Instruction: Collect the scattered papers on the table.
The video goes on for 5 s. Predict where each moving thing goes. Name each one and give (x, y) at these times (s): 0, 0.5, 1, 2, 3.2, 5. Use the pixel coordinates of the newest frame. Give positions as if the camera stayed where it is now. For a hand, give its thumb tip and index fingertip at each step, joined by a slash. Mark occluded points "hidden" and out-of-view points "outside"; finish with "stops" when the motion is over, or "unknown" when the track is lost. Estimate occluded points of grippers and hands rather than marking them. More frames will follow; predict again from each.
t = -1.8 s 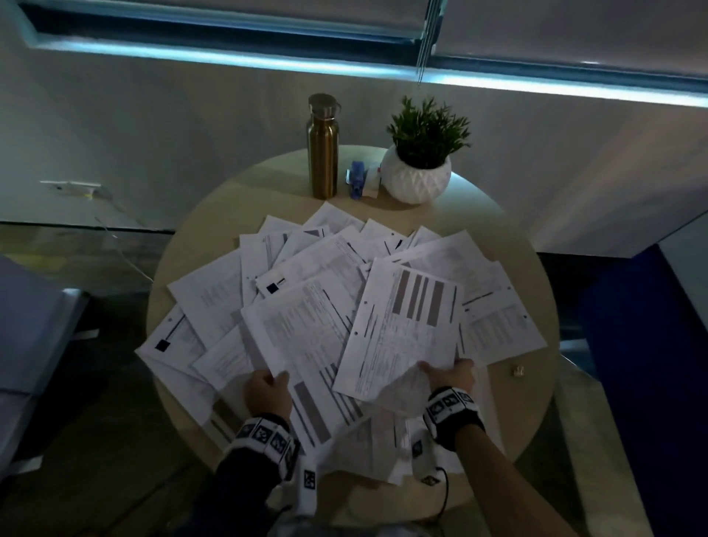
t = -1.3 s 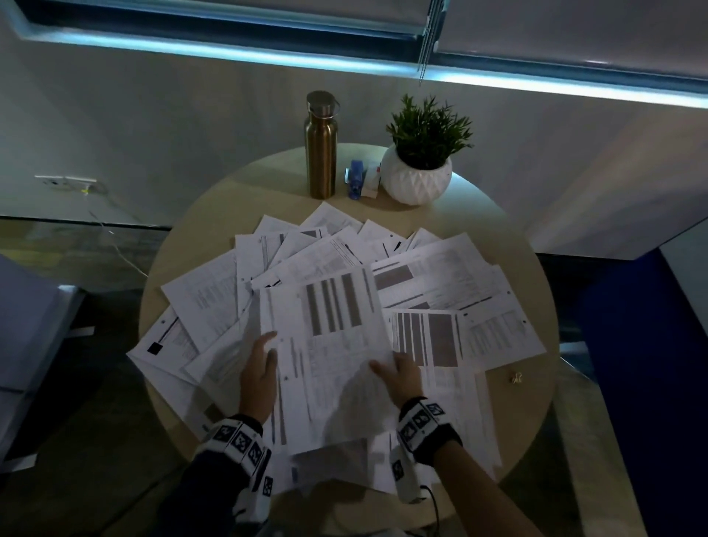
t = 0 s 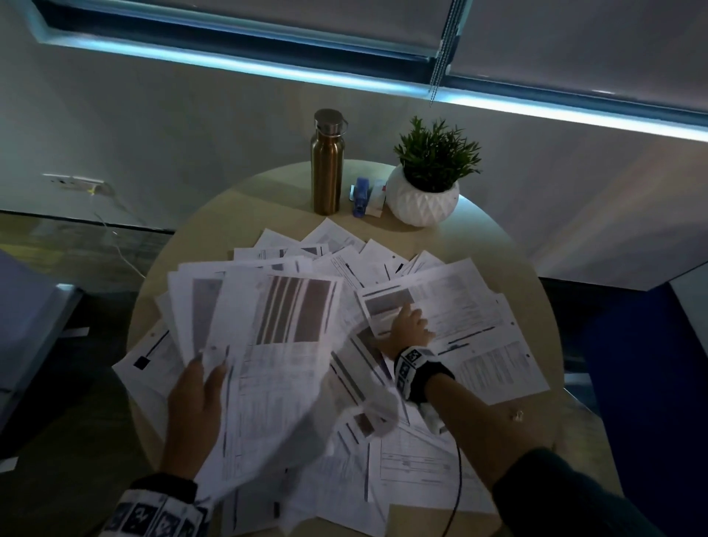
stack of printed papers: (265, 371) (221, 386) (222, 389) (245, 371) (312, 314) hidden
printed sheets with grey blocks: (431, 304) (357, 300) (343, 328) (403, 301) hidden hidden
left hand: (225, 366)/(230, 370) (175, 394)/(178, 390) (178, 399)/(175, 393) (201, 367)/(172, 335) (279, 351)/(258, 309) unknown
right hand: (367, 338)/(411, 309) (383, 363)/(354, 340) (374, 330)/(415, 309) (430, 331)/(437, 325) (334, 350)/(346, 333) unknown

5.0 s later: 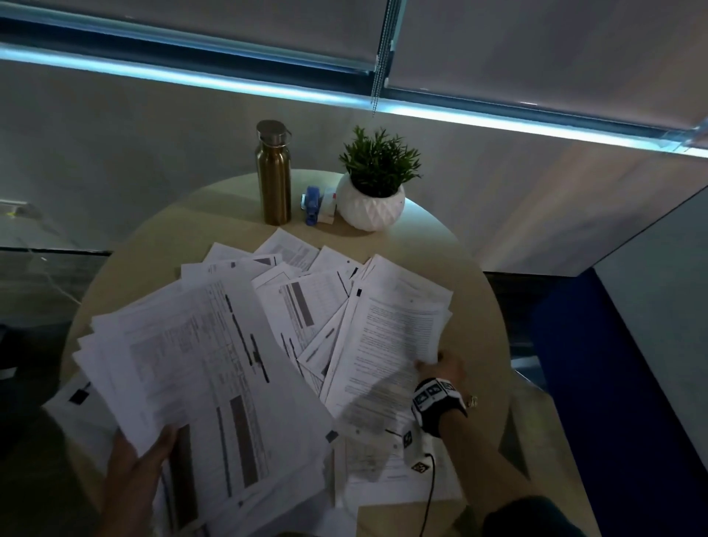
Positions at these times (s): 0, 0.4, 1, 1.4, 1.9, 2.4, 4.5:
stack of printed papers: hidden hidden (190, 401) (214, 349) (298, 332) (304, 341) hidden
sheets of dense text: hidden hidden (387, 316) (308, 347) hidden hidden hidden

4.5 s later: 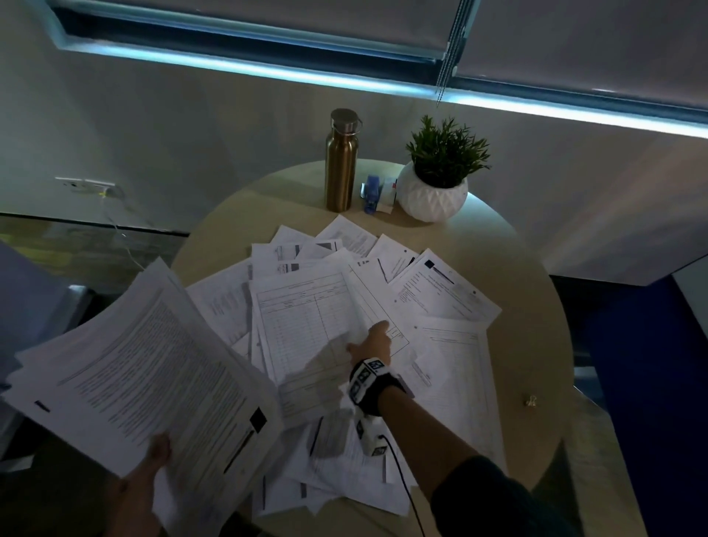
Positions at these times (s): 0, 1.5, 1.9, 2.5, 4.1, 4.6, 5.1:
stack of printed papers: hidden hidden (204, 381) (338, 332) hidden hidden hidden

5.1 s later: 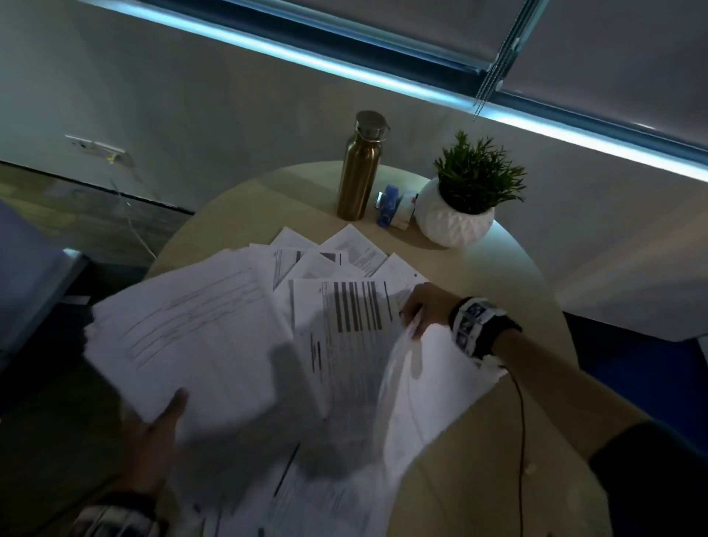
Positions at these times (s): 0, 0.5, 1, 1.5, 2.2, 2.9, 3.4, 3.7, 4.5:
stack of printed papers: hidden (336, 325) (282, 370) (158, 407) (180, 407) (184, 408) (87, 421) (64, 442) (133, 474)
sheets with dark stripes: (345, 343) (345, 343) (345, 343) (356, 349) (432, 308) (542, 363) (348, 442) (322, 464) (281, 463)

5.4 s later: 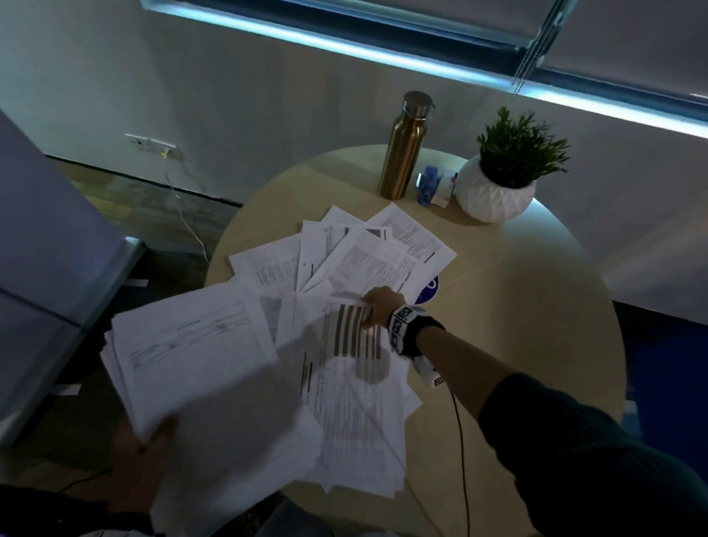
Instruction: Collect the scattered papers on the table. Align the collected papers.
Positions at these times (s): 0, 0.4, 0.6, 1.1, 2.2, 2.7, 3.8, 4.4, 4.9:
stack of printed papers: (210, 399) (250, 299) (374, 313) (413, 331) (519, 326) stops
sheets with dark stripes: (348, 387) (405, 340) hidden hidden hidden hidden hidden hidden hidden
paper stack topped by a table form: hidden hidden hidden hidden (328, 382) (343, 345) (340, 314) (331, 331) (332, 270)
left hand: (177, 412)/(154, 397) (213, 297)/(194, 282) (309, 283)/(313, 255) (354, 317)/(351, 285) (306, 410)/(241, 397) (296, 348)/(299, 350) (310, 293)/(292, 289) (305, 315)/(291, 300) (290, 287)/(276, 266)
right hand: (361, 327)/(363, 304) (433, 270)/(430, 260) (429, 240)/(438, 209) (469, 275)/(491, 241) (488, 331)/(523, 318) (376, 339)/(387, 348) (371, 317)/(394, 301) (360, 311)/(368, 312) (380, 272)/(379, 266)

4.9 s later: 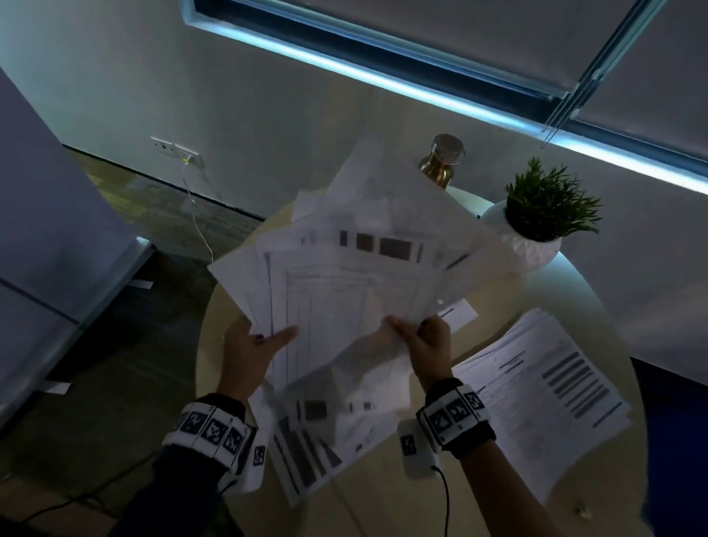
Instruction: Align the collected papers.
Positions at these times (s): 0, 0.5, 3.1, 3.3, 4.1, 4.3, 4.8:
paper stack topped by a table form: (343, 316) (355, 336) hidden (232, 382) (289, 414) (285, 415) (272, 455)
loose printed sheets: (454, 318) (454, 318) hidden (340, 415) (348, 345) (336, 359) hidden
left hand: (296, 331)/(284, 306) (318, 326)/(312, 301) unknown
right hand: (393, 322)/(393, 317) (397, 324)/(407, 301) unknown

